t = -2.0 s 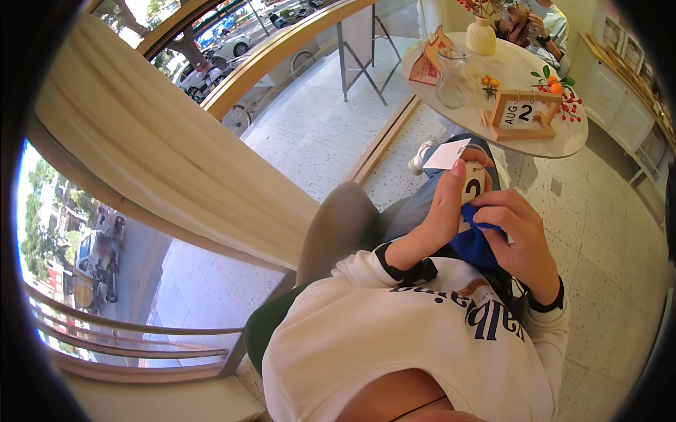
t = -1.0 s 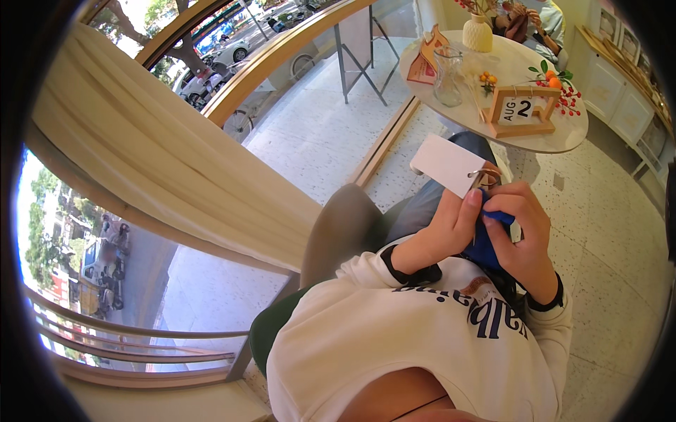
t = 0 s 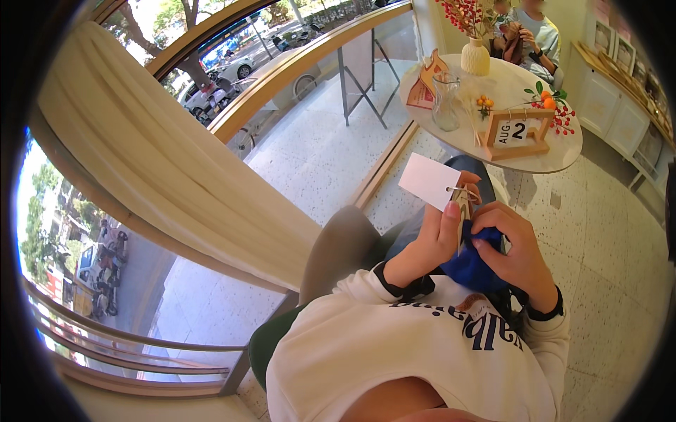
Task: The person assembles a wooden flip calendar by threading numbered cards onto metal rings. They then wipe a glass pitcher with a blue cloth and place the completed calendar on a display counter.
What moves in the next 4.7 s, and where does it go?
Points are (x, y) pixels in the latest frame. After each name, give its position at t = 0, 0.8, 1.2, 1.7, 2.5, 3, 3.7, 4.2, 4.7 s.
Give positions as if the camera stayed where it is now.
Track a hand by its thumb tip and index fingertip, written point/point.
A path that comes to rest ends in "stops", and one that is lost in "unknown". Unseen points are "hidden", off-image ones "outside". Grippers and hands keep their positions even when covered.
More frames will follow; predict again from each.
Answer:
white number cards on a metal ring: (454, 195) (461, 209) (458, 205) (477, 241) (470, 223) (491, 225) (498, 222) (444, 179) (447, 208)
blue cloth: (475, 262) (474, 253) (503, 245) (524, 245) (510, 260) (512, 255) (513, 254) (507, 242) (467, 246)
left hand: (452, 204)/(472, 177) (449, 177)/(479, 181) (455, 173)/(482, 181) (482, 216)/(495, 257) (475, 197)/(503, 198) (475, 242)/(492, 210) (488, 205)/(486, 195) (433, 168)/(437, 169) (448, 189)/(449, 191)
right hand: (481, 244)/(481, 232) (468, 260)/(477, 243) (507, 218)/(511, 209) (514, 192)/(519, 182) (506, 217)/(513, 216) (515, 206)/(517, 207) (515, 207)/(517, 211) (515, 180)/(521, 163) (480, 188)/(476, 178)

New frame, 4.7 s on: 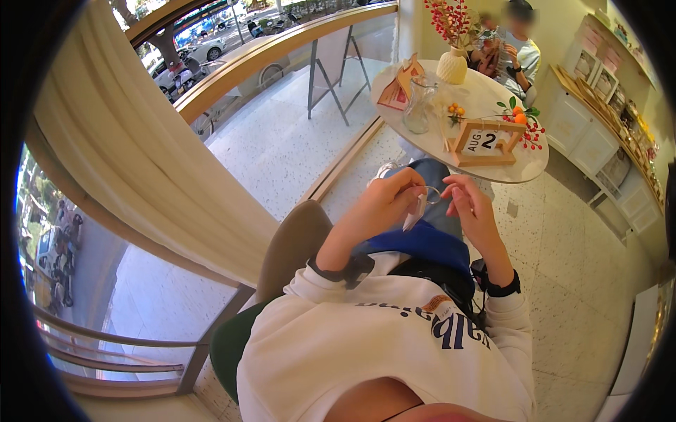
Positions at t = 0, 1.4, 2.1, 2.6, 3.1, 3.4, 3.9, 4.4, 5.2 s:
white number cards on a metal ring: (416, 209) (462, 234) (457, 212) (459, 205) (466, 203) (477, 204) (514, 175) (520, 172) (507, 155)
left hand: (419, 190)/(420, 192) (457, 217)/(458, 220) (453, 186)/(459, 179) (457, 183)/(464, 171) (454, 173)/(468, 175) (430, 141)/(468, 150) (470, 153)/(477, 128) (485, 128)/(489, 111) (498, 121)/(498, 125)
right hand: (450, 192)/(446, 182) (485, 216)/(475, 229) (486, 213)/(472, 230) (491, 210)/(469, 228) (507, 206)/(486, 230) (523, 203)/(501, 227) (555, 180)/(536, 196) (547, 173)/(534, 185) (523, 151)/(515, 166)

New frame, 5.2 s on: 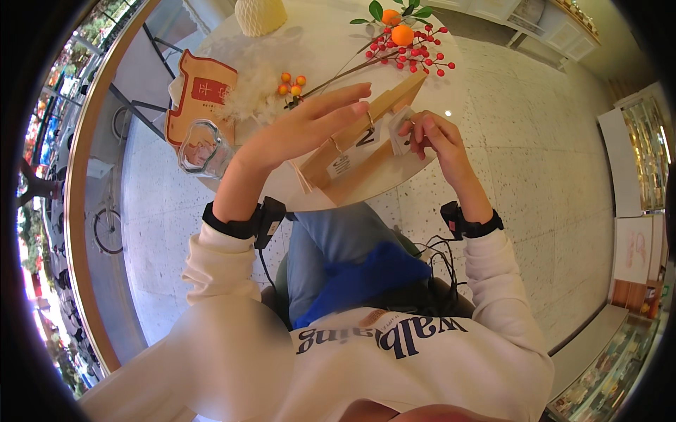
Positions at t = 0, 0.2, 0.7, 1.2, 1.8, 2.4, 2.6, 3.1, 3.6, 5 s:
white number cards on a metal ring: (401, 131) (401, 122) (402, 124) (404, 127) (397, 122) (409, 127) (407, 126) (412, 117) (410, 116) (394, 119)
wooden flip calendar stand: (362, 142) (363, 132) (358, 129) (359, 129) (348, 133) (353, 139) (353, 139) (353, 139) (353, 139) (364, 139)
left hand: (361, 106)/(364, 88) (371, 102)/(371, 90) (398, 110)/(402, 83) (395, 113)/(401, 85) (389, 100)/(397, 93) (383, 104)/(390, 97) (383, 104)/(390, 97) (386, 108)/(395, 100) (385, 112)/(398, 102) (323, 170)/(318, 130)
right hand: (428, 115)/(422, 140) (426, 105)/(419, 131) (419, 97)/(407, 84) (409, 89)/(394, 73) (409, 87)/(396, 73) (417, 99)/(421, 99) (420, 99)/(419, 107) (417, 95)/(427, 106) (412, 97)/(424, 107) (409, 117)/(394, 88)

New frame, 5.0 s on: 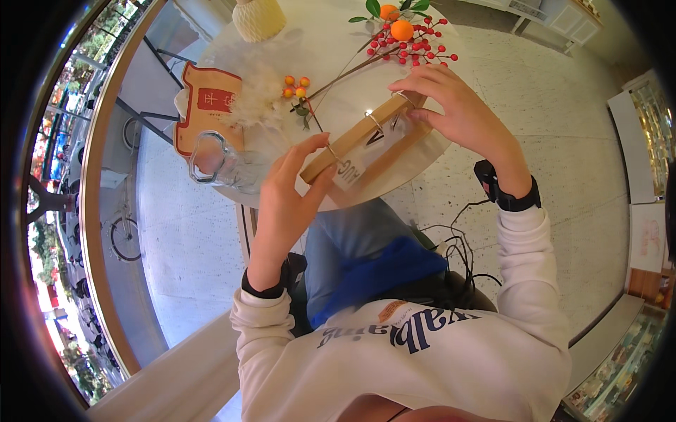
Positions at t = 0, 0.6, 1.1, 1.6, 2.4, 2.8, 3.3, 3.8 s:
white number cards on a metal ring: (400, 119) (402, 125) (403, 126) (399, 125) stops
blue cloth: (382, 272) (382, 272) (382, 272) (382, 272) (382, 272) (357, 246) (363, 247) (442, 203)
wooden flip calendar stand: (370, 142) (368, 150) (368, 148) (362, 154) (361, 151) (345, 147) (333, 153) (347, 160)
left hand: (333, 174)/(324, 136) (337, 164)/(324, 122) (342, 159)/(326, 118) (340, 158)/(323, 127) (347, 161)/(327, 126) (347, 158)/(331, 126) stops
right hand: (415, 116)/(397, 88) (406, 116)/(382, 92) (403, 123)/(388, 99) (385, 129)/(370, 104) (380, 287)/(363, 270) (398, 258)/(403, 250) (401, 240)/(407, 237) (501, 173)/(497, 173)

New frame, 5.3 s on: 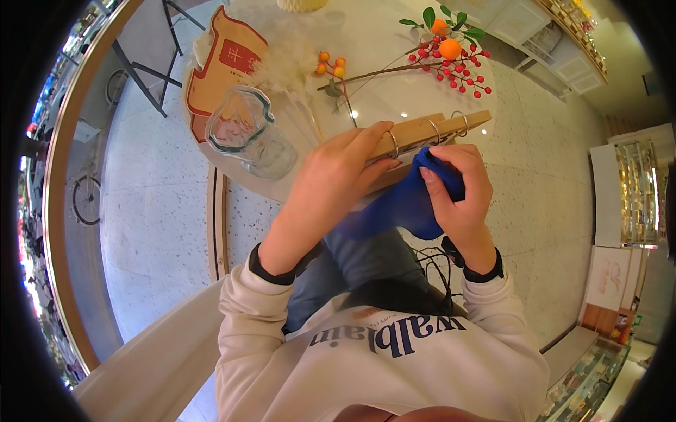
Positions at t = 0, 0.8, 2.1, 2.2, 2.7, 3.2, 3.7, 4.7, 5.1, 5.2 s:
blue cloth: (410, 203) (404, 191) (388, 201) (391, 208) (469, 208) (451, 189) (446, 184) (453, 186) (442, 193) (443, 195)
wooden flip calendar stand: (420, 140) (404, 136) (413, 141) (414, 142) (427, 148) (426, 136) (430, 136) stops
left hand: (387, 166)/(385, 124) (377, 164)/(380, 120) (373, 163)/(376, 131) (384, 162)/(381, 131) (409, 172)/(397, 104) (420, 143)/(409, 129) (415, 147)/(407, 136) (423, 151)/(422, 113) (419, 149)/(422, 122) (421, 150)/(423, 122)
right hand: (422, 168)/(433, 149) (404, 122)/(420, 110) (396, 168)/(398, 134) (413, 173)/(406, 146) (484, 168)/(485, 145) (447, 143)/(441, 120) (443, 164)/(441, 144) (455, 158)/(453, 136) (443, 164)/(441, 143) (444, 165)/(441, 146)

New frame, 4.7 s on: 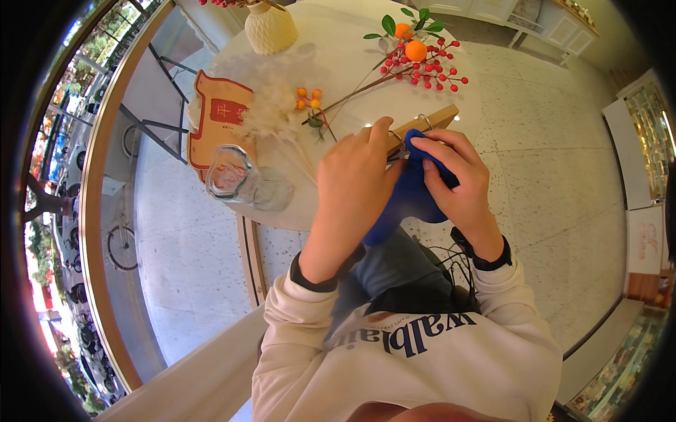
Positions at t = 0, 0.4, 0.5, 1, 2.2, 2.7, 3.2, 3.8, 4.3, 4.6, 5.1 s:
blue cloth: (410, 192) (406, 200) (407, 202) (408, 221) (414, 211) (415, 222) (416, 219) (401, 224) (397, 226) (393, 226) (394, 232)
left hand: (398, 161)/(386, 126) (394, 160)/(388, 135) (395, 160)/(388, 135) (399, 158)/(387, 133) (396, 154)/(384, 141) (393, 144)/(384, 146) (395, 142)/(382, 142) (393, 141)/(385, 147) (393, 145)/(383, 146) (387, 155)/(379, 147) (393, 144)/(384, 147)
right hand: (429, 160)/(418, 141) (422, 168)/(411, 149) (423, 169)/(413, 152) (410, 172)/(411, 143) (404, 169)/(403, 163) (404, 168)/(399, 169) (406, 164)/(403, 171) (387, 187)/(409, 151) (386, 184)/(408, 150) (380, 182)/(406, 147) (390, 179)/(413, 146)

